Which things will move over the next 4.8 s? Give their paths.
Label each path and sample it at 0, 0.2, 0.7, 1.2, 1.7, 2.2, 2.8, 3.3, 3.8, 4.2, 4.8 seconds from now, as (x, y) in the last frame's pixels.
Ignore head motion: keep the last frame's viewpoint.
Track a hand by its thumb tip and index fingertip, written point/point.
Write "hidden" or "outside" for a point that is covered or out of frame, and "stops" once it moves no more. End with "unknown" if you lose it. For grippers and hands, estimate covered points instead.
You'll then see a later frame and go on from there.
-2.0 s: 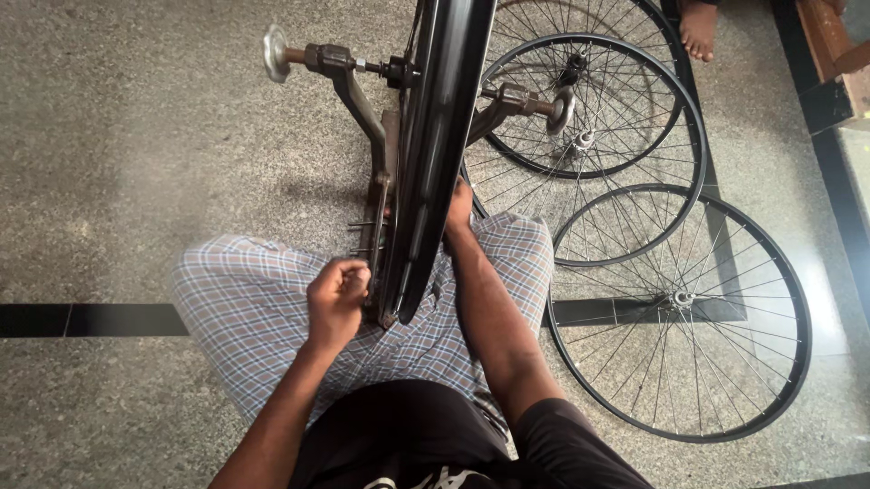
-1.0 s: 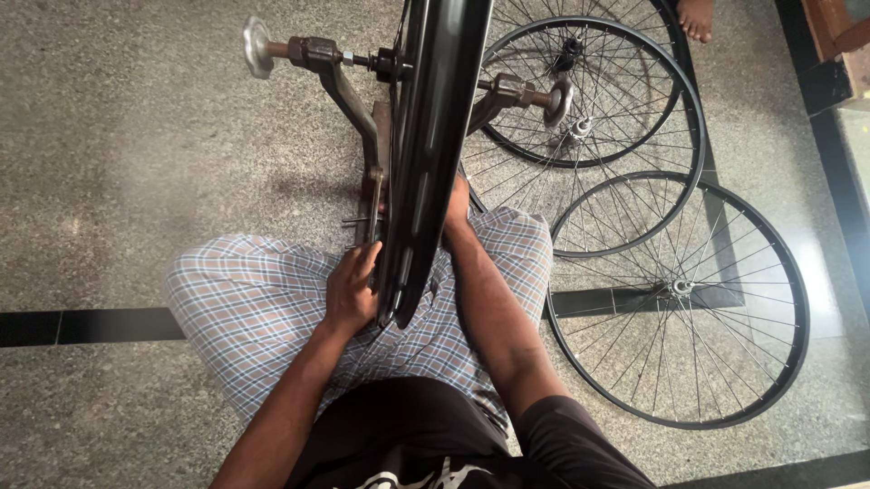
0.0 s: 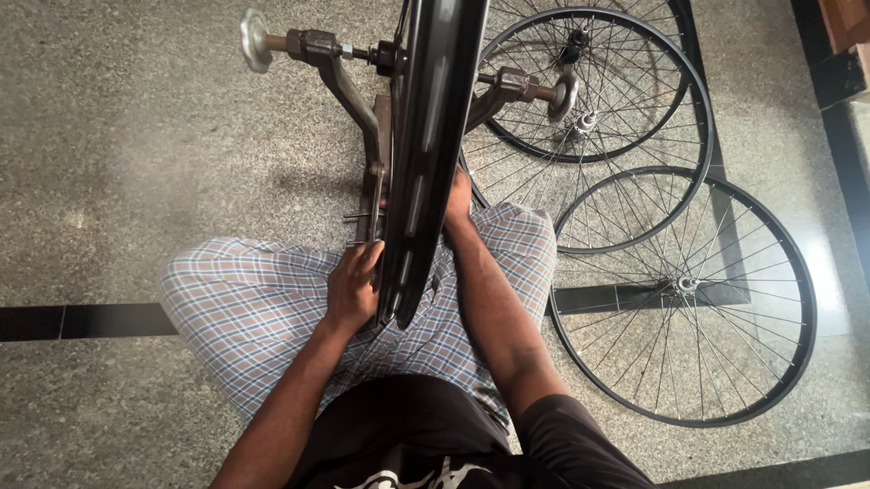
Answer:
black bicycle wheel with wide rim: (428, 141) (428, 142) (425, 142) (422, 143) stops

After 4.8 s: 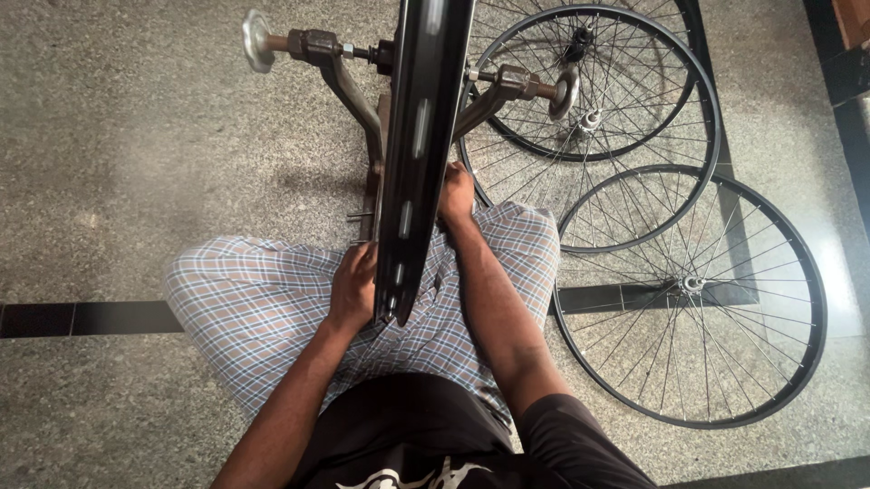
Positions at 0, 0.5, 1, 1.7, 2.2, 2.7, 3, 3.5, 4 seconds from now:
black bicycle wheel with wide rim: (420, 141) (418, 141) (421, 141) (424, 141) (424, 139) (422, 140) (421, 140) (410, 142) (394, 150)
left hand: (388, 265)/(385, 238) (388, 269)/(386, 243) (386, 264)/(387, 241) (383, 265)/(390, 244) (377, 331)/(366, 310) (388, 313)/(371, 315) (388, 291)/(384, 273) (372, 300)/(381, 293) (387, 228)/(380, 207)
right hand: (438, 171)/(437, 167) (437, 173)/(436, 168) (438, 173)/(438, 168) (437, 174)/(437, 176) (440, 168)/(439, 166) (438, 171)/(436, 169) (438, 172)/(439, 169) (444, 175)/(451, 166) (412, 212)/(409, 202)

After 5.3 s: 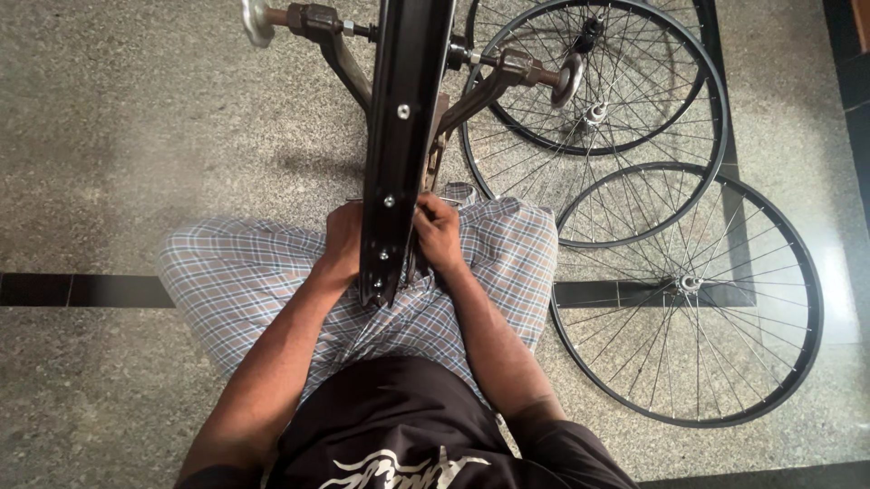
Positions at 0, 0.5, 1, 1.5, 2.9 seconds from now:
black bicycle wheel with wide rim: (402, 133) (413, 137) (415, 133) (413, 129) (422, 131)
left hand: (400, 220)/(386, 226) (391, 253)/(398, 246) (401, 218)/(397, 194) (417, 195)/(417, 165) (387, 255)/(392, 258)
right hand: (412, 208)/(406, 206) (405, 232)/(403, 228) (405, 235)/(404, 223) (430, 206)/(420, 184) (408, 228)/(404, 222)

